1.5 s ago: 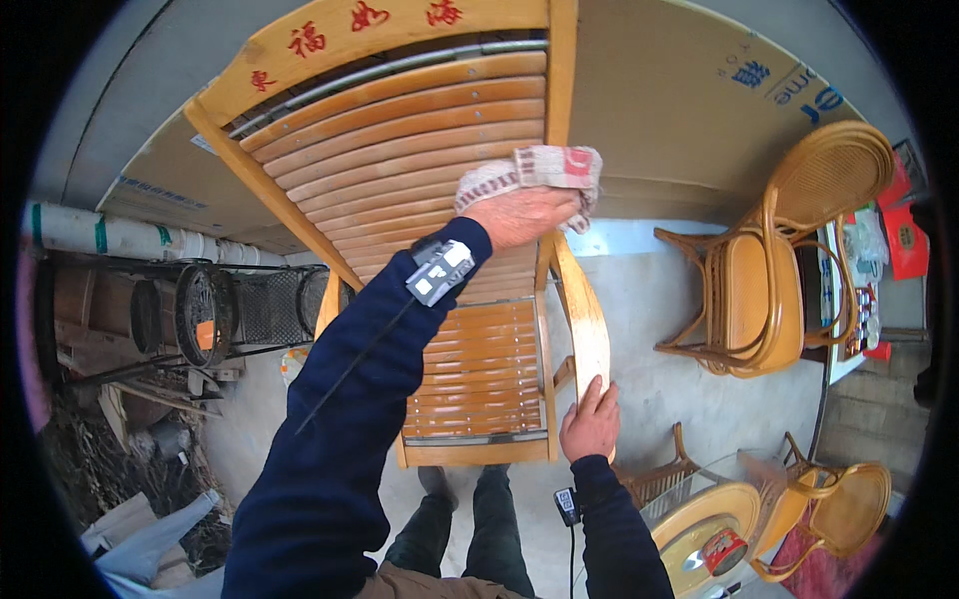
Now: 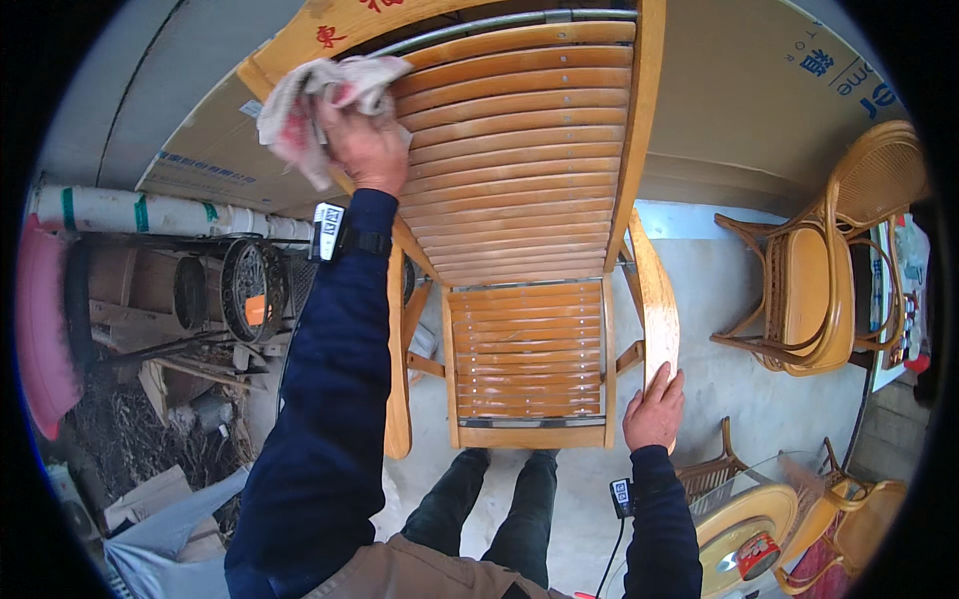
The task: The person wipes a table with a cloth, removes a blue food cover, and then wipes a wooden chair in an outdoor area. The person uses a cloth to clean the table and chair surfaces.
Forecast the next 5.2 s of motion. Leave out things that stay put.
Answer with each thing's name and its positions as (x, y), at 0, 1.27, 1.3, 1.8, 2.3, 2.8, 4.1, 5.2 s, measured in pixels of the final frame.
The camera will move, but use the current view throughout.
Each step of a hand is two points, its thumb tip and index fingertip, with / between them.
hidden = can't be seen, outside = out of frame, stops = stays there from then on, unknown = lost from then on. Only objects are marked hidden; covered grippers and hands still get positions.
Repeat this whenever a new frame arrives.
beige cloth with red lettering: (327, 108) (570, 113) (573, 115) (566, 221) (497, 261) (509, 279) (355, 139) (533, 322)
left hand: (393, 99)/(357, 75) (566, 166)/(592, 146) (569, 167)/(594, 146) (557, 258)/(568, 250) (496, 275)/(512, 268) (481, 288)/(492, 283) (333, 166)/(338, 144) (529, 339)/(535, 331)

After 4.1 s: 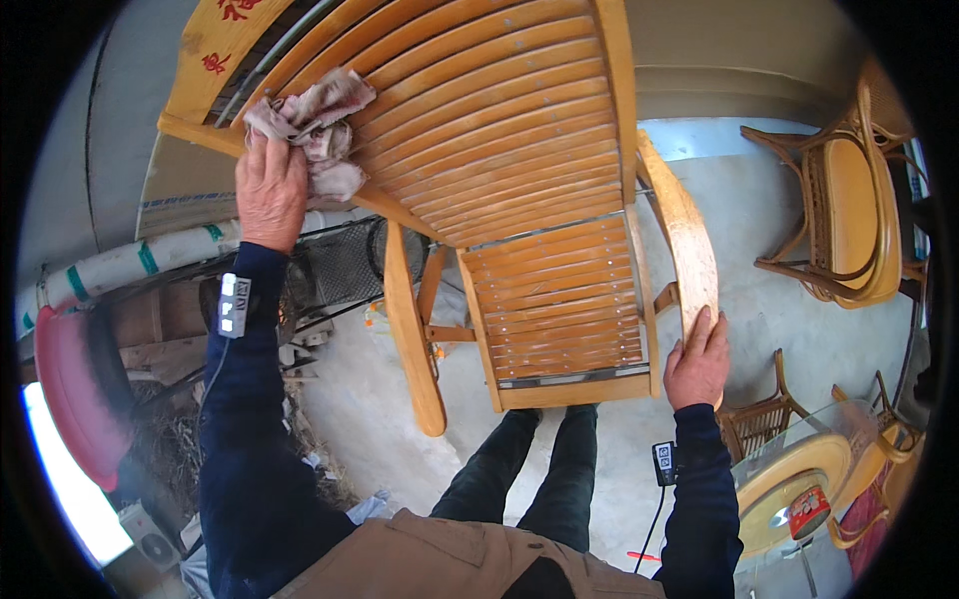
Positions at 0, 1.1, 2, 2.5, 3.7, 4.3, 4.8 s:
beige cloth with red lettering: (312, 129) (563, 267) (550, 431) (543, 469) (605, 494) (758, 466) (758, 466)
red-handled fly swatter: hidden hidden (678, 566) (678, 566) (678, 566) (678, 566) (681, 542)
left hand: (294, 164)/(292, 142) (558, 287)/(564, 278) (524, 476)/(547, 467) (508, 492)/(532, 473) (592, 502)/(599, 497) (601, 494)/(617, 462) (513, 478)/(517, 454)
right hand: (683, 346)/(709, 308) (671, 343)/(700, 303) (579, 432)/(584, 398) (607, 514)/(605, 504) (658, 580)/(663, 565) (668, 550)/(665, 555) (645, 506)/(636, 506)

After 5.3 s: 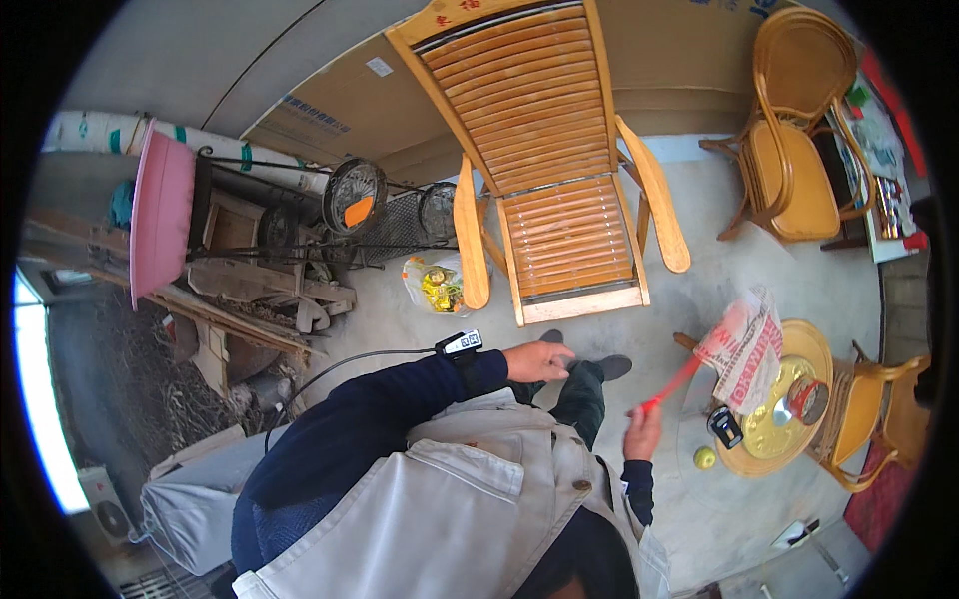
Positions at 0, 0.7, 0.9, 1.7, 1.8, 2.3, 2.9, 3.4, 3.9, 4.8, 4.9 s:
red-handled fly swatter: (688, 370) (378, 230) (340, 217) (354, 215) (355, 216) (352, 216) (360, 216) stops
black phone stand: (725, 428) (725, 428) (725, 428) (725, 428) (725, 428) (725, 428) (725, 428) (720, 429) (731, 451) (749, 453) (749, 453)
left hand: (563, 375)/(574, 357) (411, 233)/(412, 239) (373, 214)/(380, 219) (375, 216)/(384, 223) (375, 218)/(384, 226) (359, 213)/(366, 223) (464, 232)/(459, 236) (526, 262)/(513, 244) (590, 267)/(586, 243) (669, 315)/(667, 285) (661, 338)/(654, 312)
right hand: (637, 408)/(643, 405) (604, 393)/(614, 376) (620, 435)/(632, 425) (614, 453)/(620, 448) (610, 453)/(616, 447) (597, 448)/(601, 447) (703, 440)/(714, 449) (713, 435)/(706, 439) (725, 463)/(720, 462) (789, 418)/(800, 415) (761, 393)/(776, 386)

